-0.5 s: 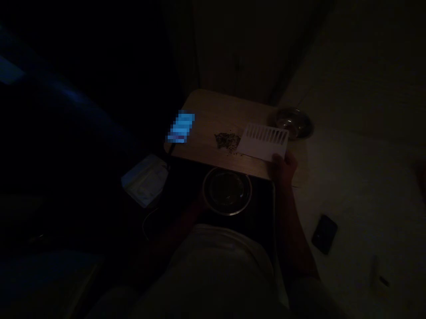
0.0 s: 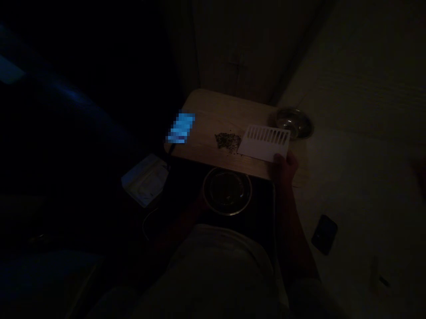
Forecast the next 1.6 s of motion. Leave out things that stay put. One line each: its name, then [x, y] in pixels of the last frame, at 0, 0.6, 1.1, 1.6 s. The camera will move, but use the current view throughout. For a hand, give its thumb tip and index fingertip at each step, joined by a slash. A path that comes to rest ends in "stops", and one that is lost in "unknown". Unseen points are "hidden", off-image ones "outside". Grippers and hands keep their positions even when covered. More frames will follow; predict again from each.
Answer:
white slotted plastic scraper: [266, 144] [263, 144] [259, 145] [258, 147]

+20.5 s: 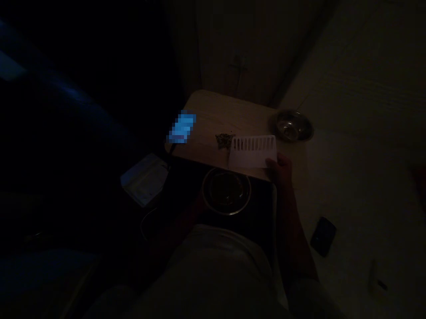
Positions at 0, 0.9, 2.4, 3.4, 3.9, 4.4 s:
white slotted plastic scraper: [253, 152] [261, 145] [275, 146] [267, 143] stops
right hand: [267, 160]/[267, 158] [273, 156]/[273, 153] [287, 159]/[287, 156] [279, 156]/[279, 153] stops

